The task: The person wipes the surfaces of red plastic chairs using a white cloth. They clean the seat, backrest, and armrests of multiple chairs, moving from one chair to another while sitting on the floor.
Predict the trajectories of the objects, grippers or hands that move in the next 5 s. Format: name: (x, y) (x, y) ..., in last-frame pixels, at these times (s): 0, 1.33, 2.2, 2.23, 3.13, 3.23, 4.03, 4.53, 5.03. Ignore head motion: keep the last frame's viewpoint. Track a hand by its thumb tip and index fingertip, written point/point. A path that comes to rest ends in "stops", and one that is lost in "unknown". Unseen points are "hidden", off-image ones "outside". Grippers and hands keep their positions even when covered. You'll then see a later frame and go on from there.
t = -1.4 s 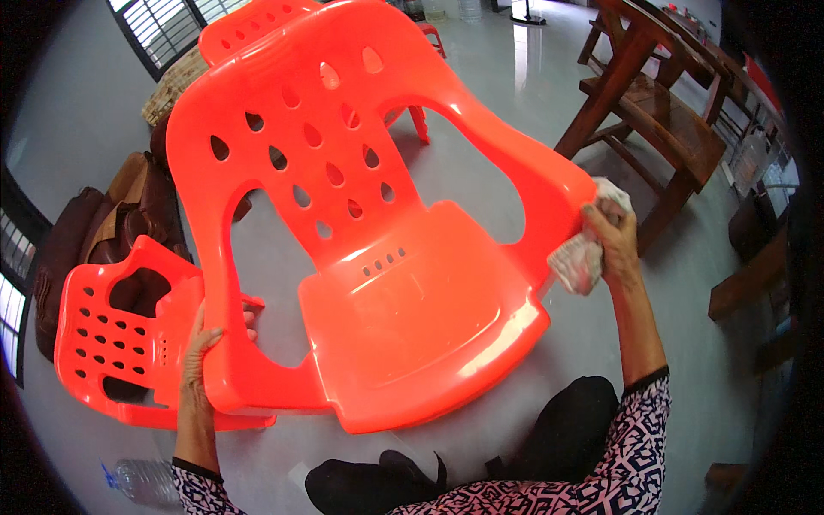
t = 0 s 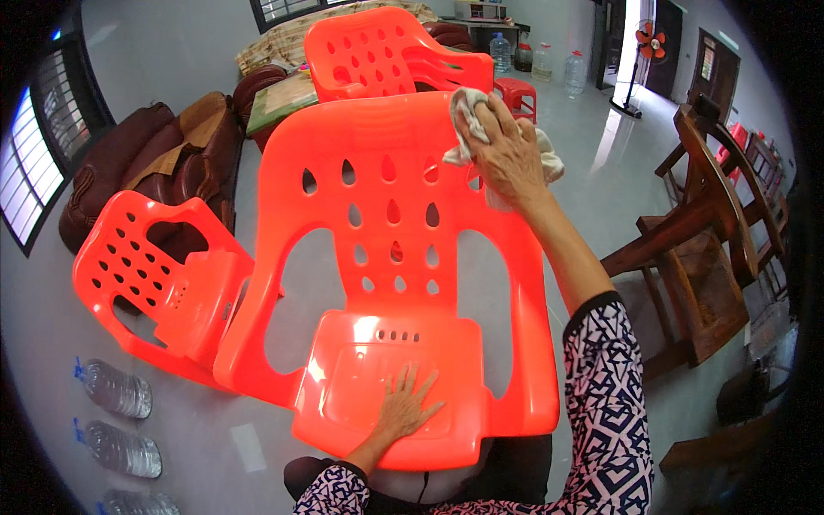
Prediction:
white cloth: (492, 139) (501, 164) (478, 128) (471, 125) (418, 183) (415, 207) (447, 210) (475, 219) (406, 163)
left hand: (443, 404)/(435, 372) (445, 409)/(438, 376) (453, 408)/(447, 373) (454, 408)/(448, 373) (459, 412)/(452, 376) (454, 412)/(447, 377) (454, 411)/(448, 375) (450, 409)/(443, 374) (444, 412)/(443, 375)
right hand: (478, 151)/(463, 120) (495, 168)/(481, 133) (466, 127)/(452, 95) (459, 124)/(448, 92) (411, 191)/(400, 160) (410, 218)/(401, 191) (441, 218)/(436, 190) (465, 224)/(470, 207) (394, 175)/(394, 142)

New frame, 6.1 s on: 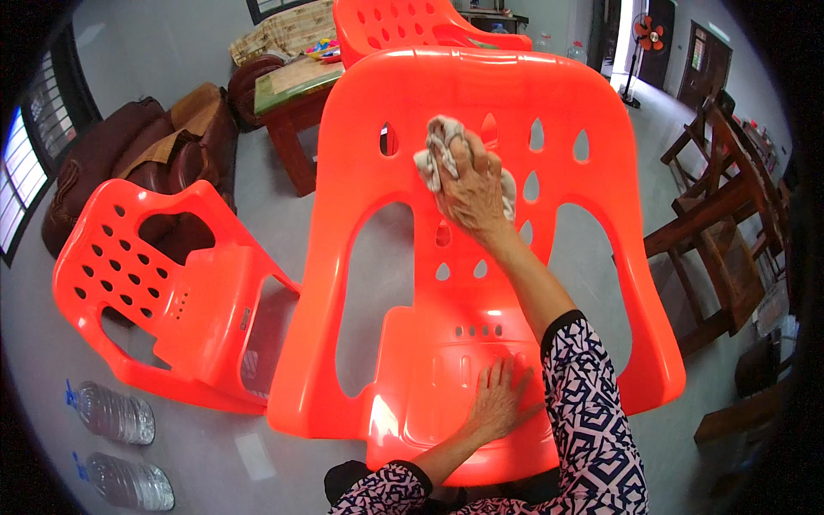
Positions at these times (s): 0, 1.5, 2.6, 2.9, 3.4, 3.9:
white cloth: (453, 160) (471, 243) (482, 314) (468, 124) (434, 246) (477, 244)
right hand: (437, 177)/(435, 141) (469, 255)/(448, 235) (490, 319)/(478, 299) (451, 148)/(455, 113) (429, 259)/(417, 246) (472, 260)/(469, 237)

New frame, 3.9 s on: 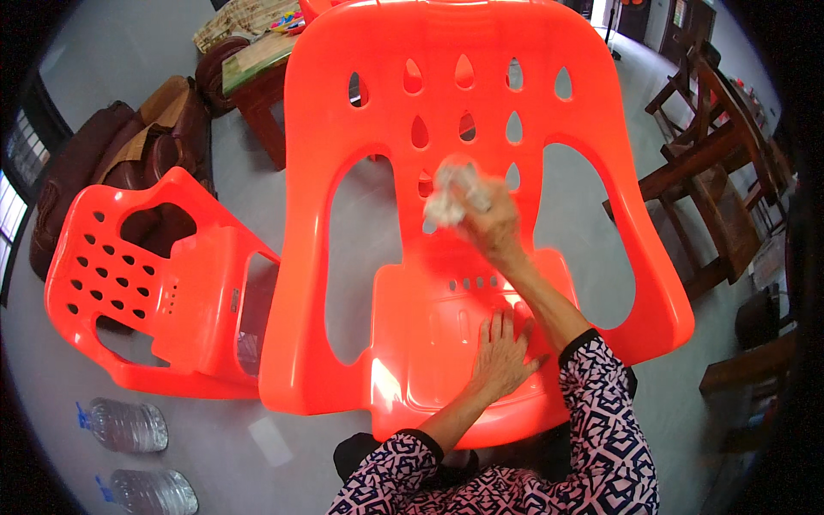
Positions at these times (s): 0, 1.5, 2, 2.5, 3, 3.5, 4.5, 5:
white cloth: (458, 196) (498, 178) (528, 236) (478, 188) (449, 246) (427, 224) (300, 165) (305, 169)
right hand: (455, 213)/(449, 189) (495, 193)/(500, 164) (515, 231)/(535, 211) (469, 212)/(466, 182) (447, 264)/(437, 240) (431, 245)/(416, 223) (308, 189)/(287, 176) (310, 194)/(287, 179)

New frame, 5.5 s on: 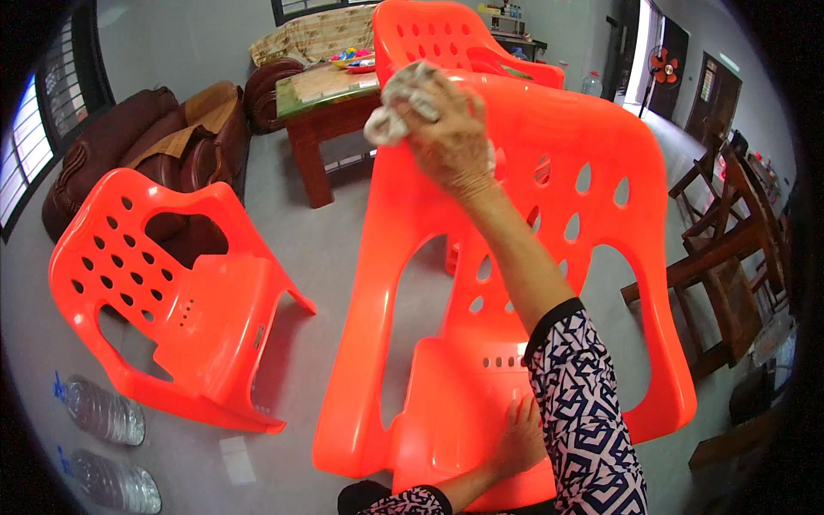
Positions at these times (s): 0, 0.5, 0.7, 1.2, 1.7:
white cloth: (415, 108) (398, 127) (387, 162) (578, 116) (520, 83)
left hand: (543, 439)/(533, 422) (557, 443)/(554, 414) (554, 443)/(552, 409) stops
right hand: (409, 124)/(395, 98) (386, 137)/(377, 115) (380, 176)/(369, 152) (567, 117)/(578, 95) (513, 89)/(513, 76)

